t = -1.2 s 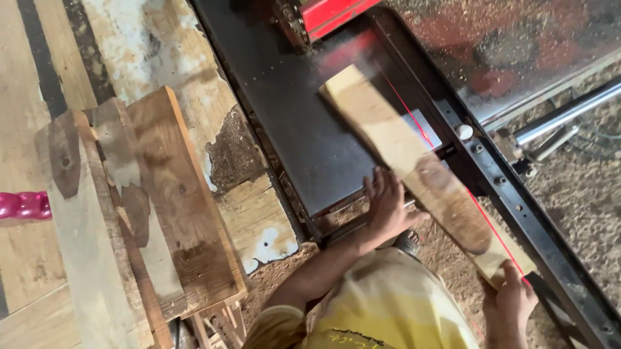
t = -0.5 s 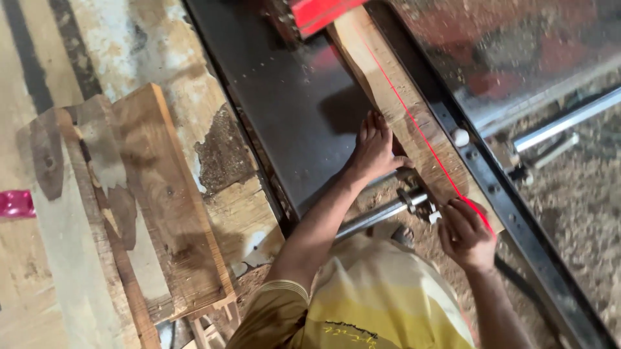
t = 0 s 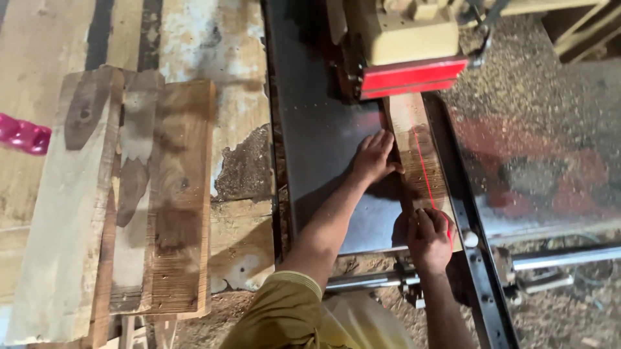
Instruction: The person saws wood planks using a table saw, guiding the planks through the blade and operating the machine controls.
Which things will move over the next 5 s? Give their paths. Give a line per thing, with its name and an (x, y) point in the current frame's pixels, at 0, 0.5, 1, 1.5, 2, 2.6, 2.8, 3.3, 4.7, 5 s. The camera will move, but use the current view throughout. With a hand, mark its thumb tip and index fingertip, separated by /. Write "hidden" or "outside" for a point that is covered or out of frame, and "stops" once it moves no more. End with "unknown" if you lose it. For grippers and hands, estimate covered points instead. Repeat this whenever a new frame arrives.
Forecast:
wide pale wood plank with dark knot: (417, 150) (408, 130) (405, 128) hidden hidden hidden hidden hidden hidden hidden
left hand: (403, 173)/(390, 132) (367, 228)/(360, 205) (347, 254)/(340, 233) (338, 249)/(338, 244) (337, 249)/(337, 243) (335, 248)/(336, 243) stops
right hand: (413, 215)/(419, 210) (403, 168)/(407, 167) (364, 205)/(370, 191) (367, 261)/(369, 249) (368, 264)/(370, 253) (368, 266)/(370, 255) (369, 271)/(371, 260) (487, 338)/(483, 341) (498, 328)/(510, 330) (496, 325)/(508, 330)

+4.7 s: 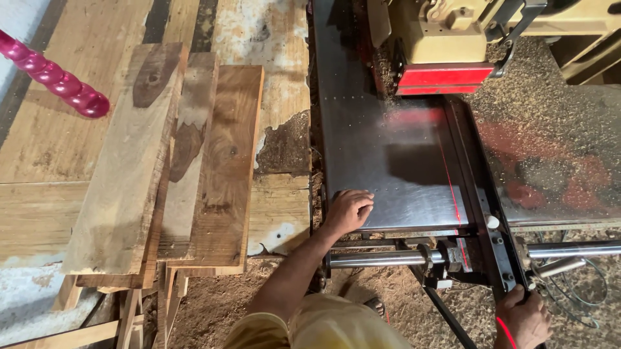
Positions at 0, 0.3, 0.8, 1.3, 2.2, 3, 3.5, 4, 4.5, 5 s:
narrow pale wood strip: hidden hidden hidden hidden hidden hidden (327, 42) (316, 75) (399, 178) (474, 229)
left hand: (371, 208)/(372, 203) (371, 208)/(371, 203) (371, 208)/(370, 204) (371, 208)/(371, 204) (371, 208)/(371, 204) (370, 206)/(370, 203) (350, 145)/(338, 130) (353, 145)/(336, 123) (393, 220)/(379, 191) (450, 267)/(459, 216)
right hand: (519, 293)/(530, 298) (517, 290)/(528, 298) (518, 293)/(527, 298) (519, 292)/(530, 297) (519, 290)/(530, 297) (517, 289)/(529, 296) (517, 290)/(524, 297) (515, 291)/(522, 300) (413, 271)/(432, 242) (469, 337)/(480, 321)

